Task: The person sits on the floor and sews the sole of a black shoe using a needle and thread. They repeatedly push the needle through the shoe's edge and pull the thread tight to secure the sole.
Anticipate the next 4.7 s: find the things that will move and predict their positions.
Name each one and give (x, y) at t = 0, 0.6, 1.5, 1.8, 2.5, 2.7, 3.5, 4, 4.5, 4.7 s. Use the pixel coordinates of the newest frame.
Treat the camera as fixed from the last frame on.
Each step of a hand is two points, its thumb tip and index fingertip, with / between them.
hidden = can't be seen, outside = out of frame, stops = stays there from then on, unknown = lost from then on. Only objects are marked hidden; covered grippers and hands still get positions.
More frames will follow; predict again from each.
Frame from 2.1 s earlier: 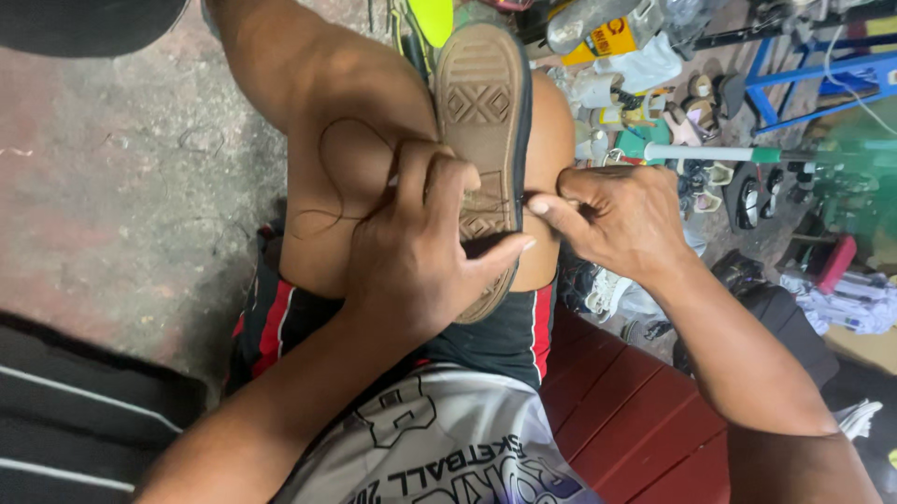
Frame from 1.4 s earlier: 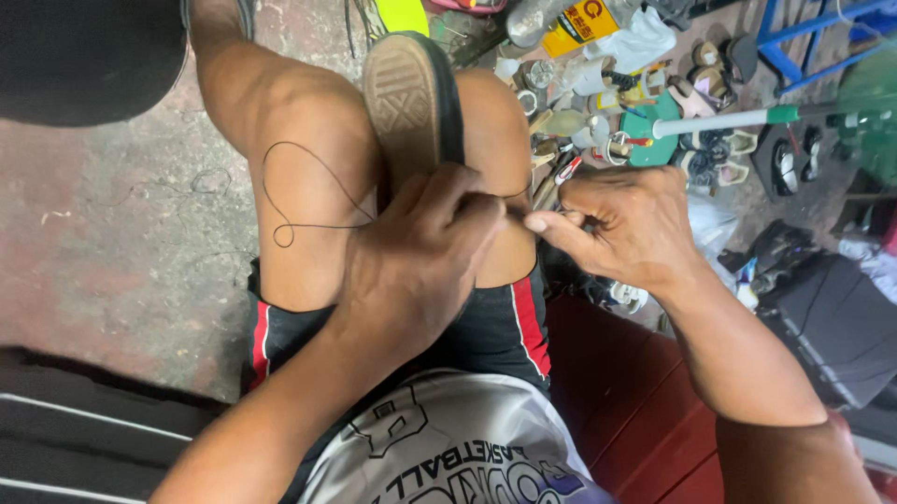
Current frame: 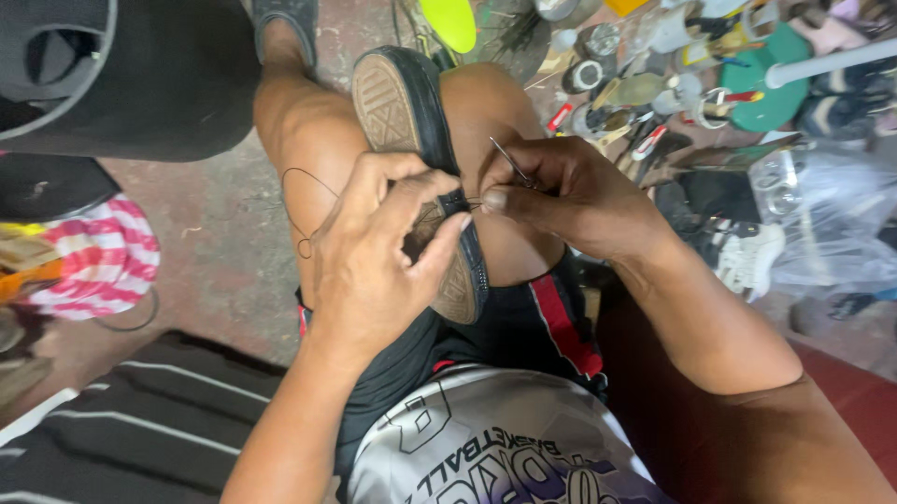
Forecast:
sewing awl with yellowish handle: (521, 172) (521, 191) (606, 116) (630, 95) (512, 214) (501, 215) (484, 213) (518, 217) (555, 222) hidden
black thread: (479, 204) (498, 202) (485, 195) (488, 166) (356, 208) (343, 188) (369, 231) (360, 186) (395, 165) (512, 208)
left hand: (458, 218)/(446, 184) (425, 211)/(417, 195) (478, 250)/(433, 114) (474, 240)/(418, 111) (429, 259)/(404, 232) (406, 246)/(395, 246) (272, 235)/(244, 220) (431, 224)/(398, 261) (421, 234)/(413, 218) (445, 237)/(417, 228)
right hand: (497, 203)/(499, 210) (487, 222)/(488, 190) (517, 165)/(524, 159) (637, 124)/(635, 102) (475, 258)/(474, 184) (448, 252)/(464, 182) (444, 250)/(459, 169) (458, 289)/(487, 152) (509, 228)/(518, 220) (547, 194)/(547, 222)

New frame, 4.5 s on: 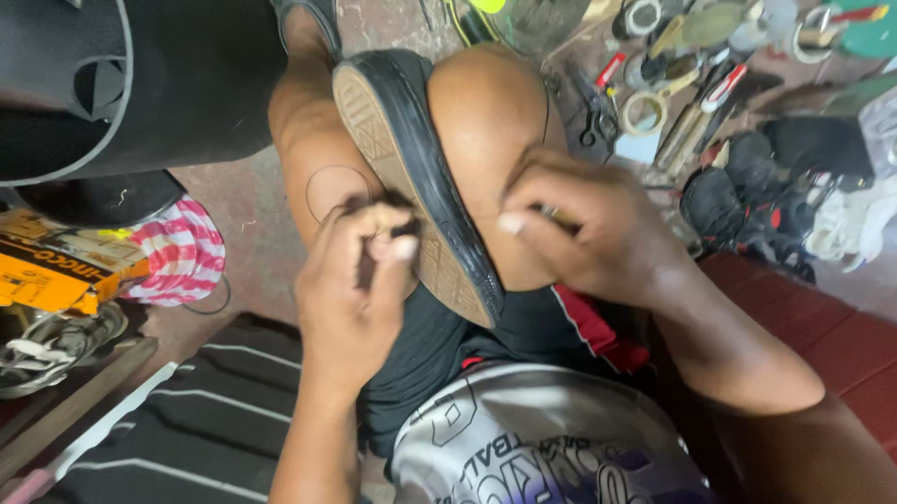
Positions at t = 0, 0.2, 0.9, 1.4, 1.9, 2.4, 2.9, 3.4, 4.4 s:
black shoe with tan sole: (421, 186) (421, 186) (420, 187) (414, 184) (419, 181) (422, 176) (420, 192) (418, 196) (402, 194)
sewing awl with yellowish handle: (549, 214) hidden hidden hidden (464, 223) (466, 218) (482, 208) (504, 198) (485, 190)
black thread: (357, 175) (487, 209) (386, 237) (501, 181) (501, 181) (501, 181) (501, 181) (501, 181) hidden
left hand: (403, 239)/(393, 223) (433, 237)/(403, 231) (307, 253)/(308, 258) (455, 265)/(380, 225) (474, 256)/(407, 212) (473, 263)/(412, 207) (464, 252)/(408, 197) (463, 250)/(406, 188) (350, 217)/(373, 215)
right hand: (496, 225)/(510, 214) (521, 193)/(529, 220) (503, 192)/(496, 220) (531, 220)/(510, 198) (498, 239)/(471, 208) (519, 251)/(477, 208) (505, 211)/(473, 201) (484, 212)/(473, 204) (480, 199)/(470, 188)

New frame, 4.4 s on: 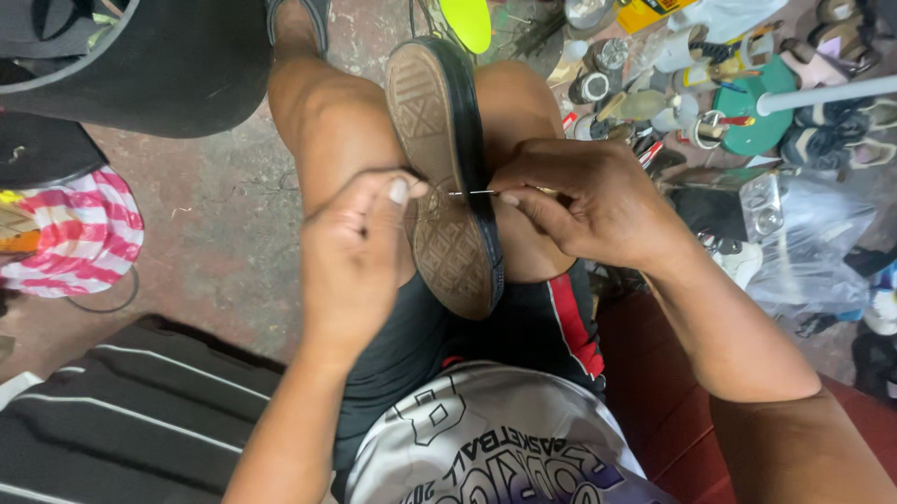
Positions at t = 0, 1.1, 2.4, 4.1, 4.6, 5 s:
black shoe with tan sole: (446, 179) (448, 175) (477, 160) (478, 175) (474, 171) (464, 176)
sewing awl with yellowish handle: (516, 190) (489, 195) (537, 201) hidden hidden (541, 218)
black thread: hidden (343, 235) (515, 185) hidden (474, 196) (455, 207)
left hand: (392, 192)/(409, 196) (453, 206)/(441, 193) (462, 188)/(462, 173) (508, 235)/(454, 97) (460, 234)/(453, 148) (421, 245)/(409, 245)
right hand: (511, 198)/(501, 187) (489, 212)/(541, 190) (507, 234)/(514, 187) unknown

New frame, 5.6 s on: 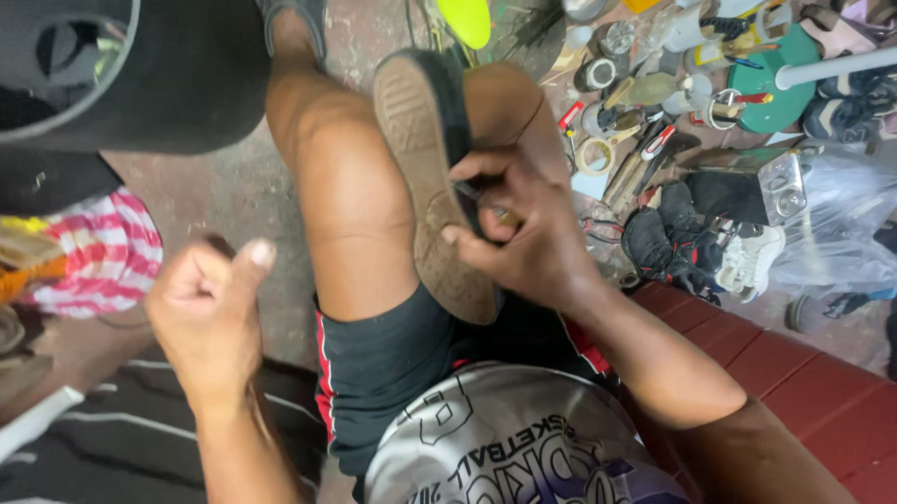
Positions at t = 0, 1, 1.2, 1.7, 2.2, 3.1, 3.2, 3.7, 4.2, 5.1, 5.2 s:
sewing awl with yellowish handle: (498, 213) (504, 204) (540, 218) (533, 213) (524, 207) (476, 228) (477, 225) (475, 216) (486, 205) (493, 205) (499, 200)
black thread: (371, 234) (427, 207) (433, 219) (544, 143) (536, 142) (520, 186) (520, 184) (521, 179) (433, 205) (318, 209) (311, 203)
left hand: (282, 233)/(259, 281) (406, 212)/(384, 261) (412, 231)/(403, 243) (443, 245)/(401, 257) (419, 253)/(373, 268) (460, 265)/(407, 167) (462, 266)/(409, 169) (470, 260)/(416, 164) (465, 243)/(431, 162) (464, 245)/(429, 175) (442, 244)/(414, 187)
right hand: (451, 231)/(465, 167) (463, 270)/(497, 181) (509, 237)/(522, 221) (503, 213)/(513, 238) (491, 209)/(503, 232) (510, 248)/(490, 217) (510, 245)/(488, 214) (509, 245)/(490, 210) (533, 239)/(495, 202) (495, 211)/(495, 203) (498, 210)/(495, 201)

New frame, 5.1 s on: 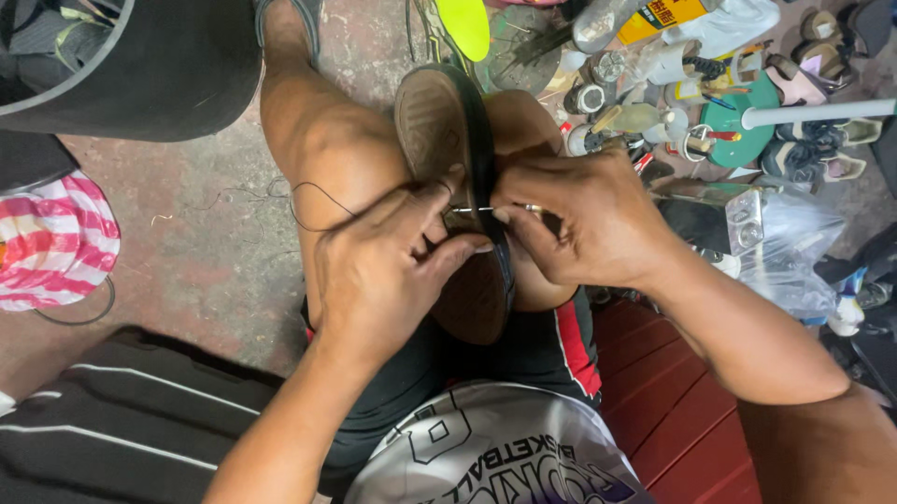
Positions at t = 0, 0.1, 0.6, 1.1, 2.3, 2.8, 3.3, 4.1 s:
black shoe with tan sole: (453, 203) (451, 202) (453, 195) (461, 233) (444, 224) (439, 210) (438, 194) (445, 196)
sewing awl with yellowish handle: (510, 209) (517, 204) (535, 198) (529, 269) (493, 264) (524, 261) (552, 258) (507, 271)
black thread: (336, 204) (329, 198) (350, 229) (314, 250) (349, 261) (500, 242) (511, 256) (521, 277)
left hand: (482, 248)/(453, 177) (460, 246)/(437, 188) (300, 261)/(279, 219) (381, 284)/(392, 298) (447, 274)/(432, 270) (488, 281)/(429, 244) (506, 278)/(504, 251) (501, 293)/(501, 203)
right hand: (512, 215)/(512, 207) (515, 214)/(513, 205) (524, 206)/(524, 202) (520, 271)/(513, 265) (496, 272)/(520, 259) (511, 252)/(572, 240) (528, 273)/(579, 254) (506, 293)/(506, 282)

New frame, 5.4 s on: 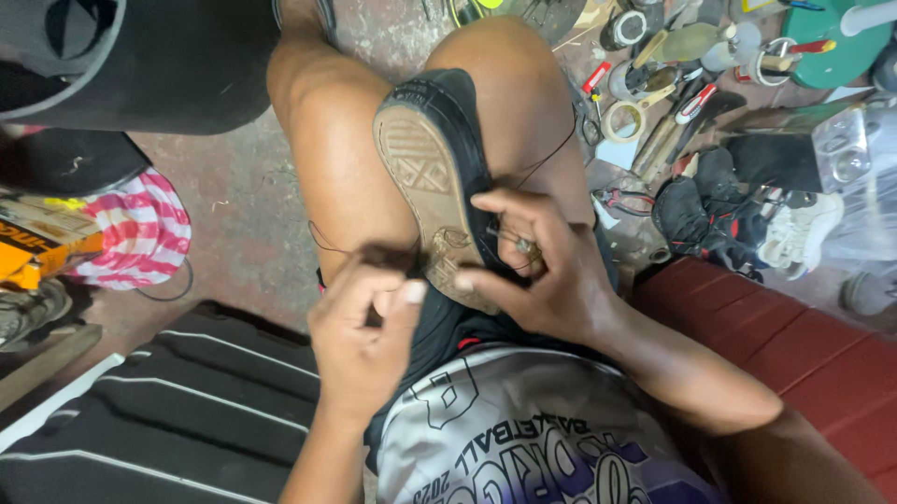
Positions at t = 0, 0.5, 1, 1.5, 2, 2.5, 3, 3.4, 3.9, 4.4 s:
black shoe with tan sole: (437, 189) (431, 194) (436, 190) (432, 178) (428, 181) (423, 185) (431, 195) (417, 187) (412, 185) (417, 177)
sewing awl with yellowish handle: (521, 245) (517, 240) (511, 239) (493, 217) (514, 224) (524, 222) (535, 219) (544, 216) (466, 240) (468, 232)
black thread: (442, 245) (433, 247) (387, 226) (548, 152) (472, 232) (530, 154) (528, 160) (529, 184) stops
left hand: (420, 280)/(401, 282) (393, 269)/(350, 293) (363, 251)/(321, 207) (429, 231)/(390, 279) (389, 245)/(381, 250) (456, 259)/(411, 254) (372, 258)/(358, 253) (469, 277)/(394, 253) (474, 261)/(414, 230) (480, 260)/(419, 222)
right hand: (467, 278)/(491, 196) (459, 259)/(482, 199) (476, 278)/(508, 170) (456, 280)/(476, 167) (495, 243)/(505, 223) (473, 235)/(482, 249) (522, 215)/(504, 237) (556, 216)/(534, 194) (502, 255)/(478, 225) (506, 260)/(484, 225)

